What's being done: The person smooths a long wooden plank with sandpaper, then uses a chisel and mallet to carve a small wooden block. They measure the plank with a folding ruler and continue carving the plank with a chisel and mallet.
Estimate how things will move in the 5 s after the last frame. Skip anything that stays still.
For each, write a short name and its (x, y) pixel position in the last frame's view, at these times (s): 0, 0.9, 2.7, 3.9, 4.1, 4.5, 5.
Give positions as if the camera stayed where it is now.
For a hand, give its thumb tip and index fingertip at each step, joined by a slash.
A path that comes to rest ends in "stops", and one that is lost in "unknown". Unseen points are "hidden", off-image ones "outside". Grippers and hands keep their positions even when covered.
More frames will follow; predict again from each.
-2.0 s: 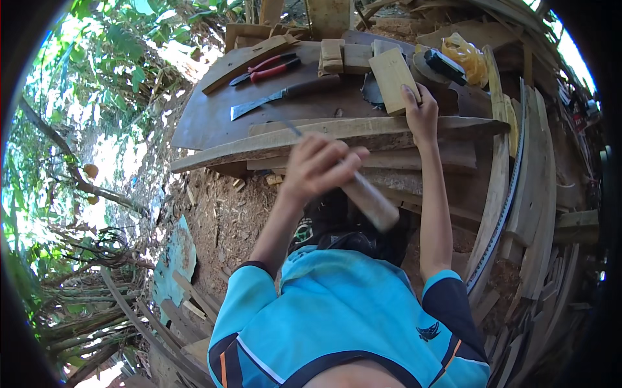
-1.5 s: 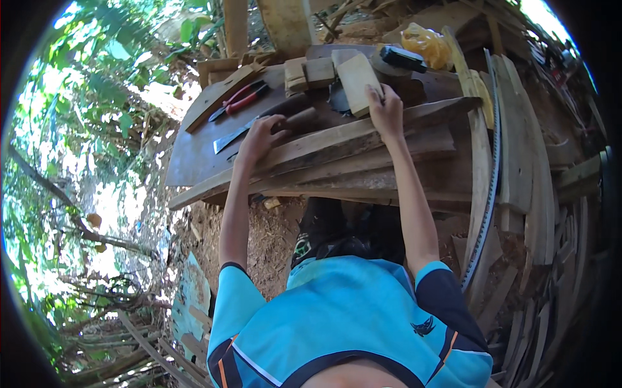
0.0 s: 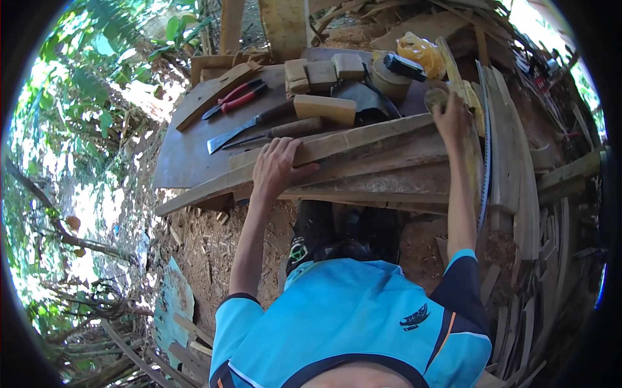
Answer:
long tapered wooden plank: (316, 150) (330, 148) (326, 146) (340, 144) (342, 142) (325, 154) (305, 177)
reddish-brown sandpaper: (436, 99) (406, 125) (426, 127) (306, 120) (291, 128) stops
white measuring tape strip: (487, 160) (487, 160) (487, 160) (495, 186) (497, 187) (493, 125) (308, 142)
left hand: (314, 163)/(298, 140) (314, 166)/(301, 142) (365, 154)/(368, 131) (323, 131)/(299, 107) (346, 152)/(330, 125) (334, 162)/(320, 136) (326, 177)/(315, 154)
right hand: (441, 100)/(449, 87) (414, 125)/(411, 110) (394, 125)/(391, 113) (476, 217)/(486, 208) (484, 220)/(489, 211) (505, 220)/(517, 202) (466, 187)/(465, 167)

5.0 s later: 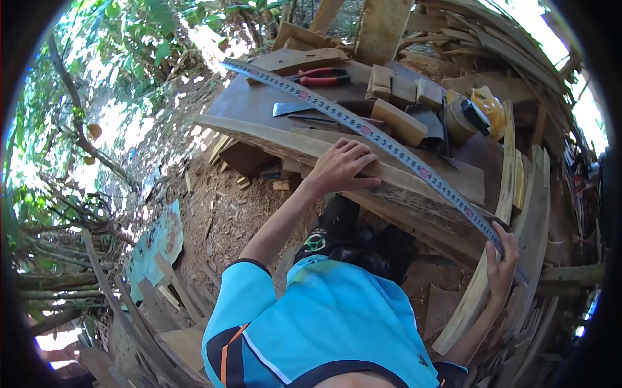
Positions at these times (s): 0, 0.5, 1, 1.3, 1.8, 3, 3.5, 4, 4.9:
long tapered wooden plank: (355, 175) (348, 167) (342, 167) (363, 180) (371, 180) (374, 182) stops
white measuring tape strip: (389, 144) (352, 158) (350, 158) (367, 169) (378, 173) (391, 174) (391, 179) (388, 233) (412, 279)
left hand: (375, 183)/(374, 158) (231, 132)/(227, 133) (203, 112)/(199, 114) (190, 111)/(187, 112) (192, 109)/(190, 112) (188, 110)/(188, 107) (198, 120)/(198, 118) (216, 110)/(216, 102) (393, 134)/(393, 126)
right hand: (491, 241)/(496, 223) (437, 199)/(440, 183) (427, 198)/(430, 182) (415, 196)/(423, 179) (433, 201)/(446, 189) (452, 208)/(461, 197) (463, 218)/(472, 210) (471, 301)/(474, 285) (441, 321)/(437, 304)

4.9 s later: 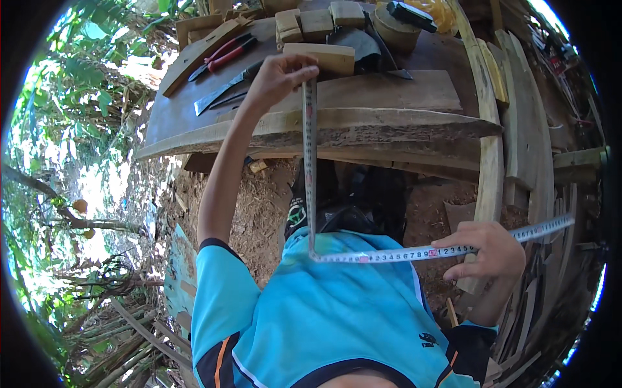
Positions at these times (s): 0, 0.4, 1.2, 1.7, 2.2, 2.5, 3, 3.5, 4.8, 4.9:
long tapered wooden plank: (326, 126) (326, 126) (326, 126) (326, 126) (322, 126) (315, 127) (311, 130) (325, 131) (330, 127) (329, 128)
white measuring tape strip: (363, 258) (356, 296) (347, 291) (440, 142) (528, 132) (522, 127) stops
dark grey sanding cloth: (363, 48) (363, 48) (363, 48) (363, 48) (363, 48) (363, 48) (482, 72) (451, 116) (465, 110) (464, 110)
left hand: (316, 73)/(314, 65) (312, 106)/(311, 104) (315, 109)/(311, 110) (244, 74)/(252, 68) (318, 112)/(312, 104) (326, 139)/(316, 108) (326, 142)/(312, 111) (323, 142)/(312, 112) (400, 101)/(395, 103) (403, 101)/(396, 103)
right hand: (451, 265)/(439, 247) (471, 264)/(459, 248) (442, 266)/(429, 257) (533, 287)/(544, 268) (524, 143)/(527, 130) (392, 60)/(386, 46) (483, 71)/(487, 60) (439, 117)/(446, 103) (469, 110)/(473, 108) (469, 111)/(473, 109)

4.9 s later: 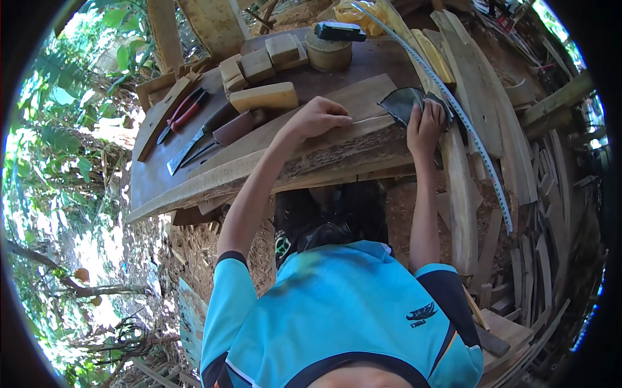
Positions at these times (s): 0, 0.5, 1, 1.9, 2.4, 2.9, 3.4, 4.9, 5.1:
long tapered wooden plank: (292, 159) (290, 159) (282, 157) (282, 161) (284, 160) (274, 162) (275, 160) (281, 156) (279, 154)
dark grey sanding cloth: (410, 106) (412, 106) (399, 104) (331, 145) (413, 123) (329, 137) (364, 64) stops
wide flat chisel with dark handle: (202, 133) (202, 133) (202, 133) (202, 133) (202, 133) (202, 133) (204, 134) (379, 104) (381, 104)
left hand: (350, 117)/(345, 120) (318, 140)/(313, 123) (267, 168)/(256, 155) (267, 169)/(259, 157) (270, 169)/(258, 158) (260, 163)/(258, 152) (216, 120)/(207, 115) (297, 163)/(278, 149) (297, 160)/(276, 148)
right hand: (416, 105)/(421, 101) (415, 105)/(420, 100) (407, 101)/(406, 98) (310, 152)/(322, 134) (412, 122)/(417, 110) (316, 138)/(317, 123) (357, 106)/(366, 81) (407, 59)/(418, 52) (405, 56)/(413, 51)

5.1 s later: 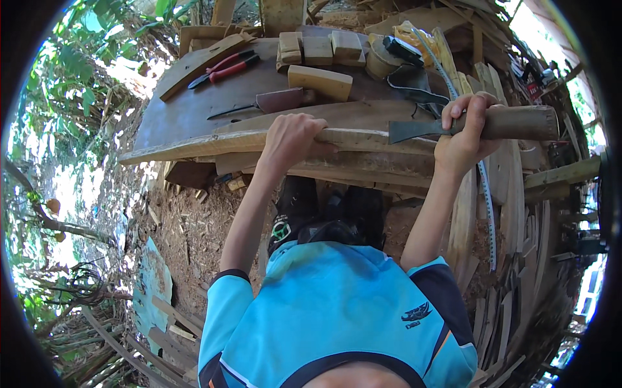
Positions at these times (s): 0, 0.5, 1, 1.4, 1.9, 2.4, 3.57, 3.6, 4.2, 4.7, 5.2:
wide flat chisel with dark handle: (464, 124) (452, 123) (456, 157) (444, 156) (390, 73) (281, 202) (275, 200) (287, 199) (328, 166) (319, 164) (287, 202)
left hand: (332, 149)/(316, 132) (332, 149)/(317, 132) (336, 153)/(324, 133) (336, 149)/(323, 133) (330, 147)/(320, 133) (279, 146)/(270, 137) (294, 145)/(280, 129) (294, 145)/(280, 129) (296, 141)/(287, 124) (291, 146)/(274, 135) (280, 146)/(268, 129)
right hand: (481, 97)/(483, 95) (523, 137)/(495, 74) (479, 155)/(479, 151) (475, 168)/(502, 167) (358, 76)/(367, 70) (250, 206)/(250, 199) (259, 214)/(261, 210) (265, 213)/(267, 209) (289, 186)/(289, 180) (296, 188)/(296, 182) (261, 238)/(263, 231)

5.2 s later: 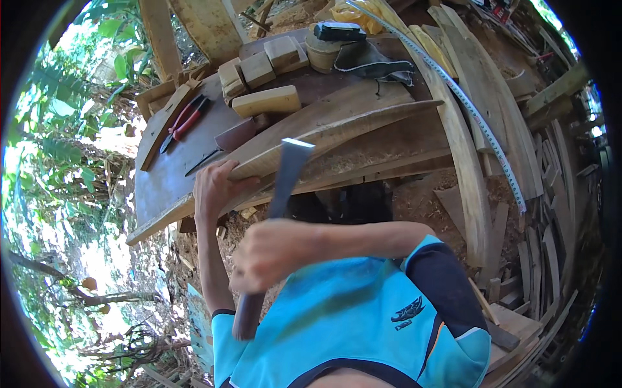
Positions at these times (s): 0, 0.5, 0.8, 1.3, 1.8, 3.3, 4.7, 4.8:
wide flat chisel with dark handle: (269, 238) (265, 233) (300, 191) (261, 242) (301, 201) (258, 214) (411, 142) (424, 139)
left hand: (254, 180)/(237, 168) (255, 182)/(237, 171) (255, 184)/(236, 173) (255, 184)/(238, 173) (254, 185)/(238, 172) (252, 186)/(238, 172) (247, 193)/(242, 172) (247, 194)/(242, 173)
right hand: (254, 278)/(253, 273) (242, 269)/(245, 265) (271, 218)/(276, 214) (243, 278)/(243, 272) (270, 229)/(277, 221) (235, 249)/(240, 244) (445, 115)/(442, 131) (456, 118)/(453, 133)

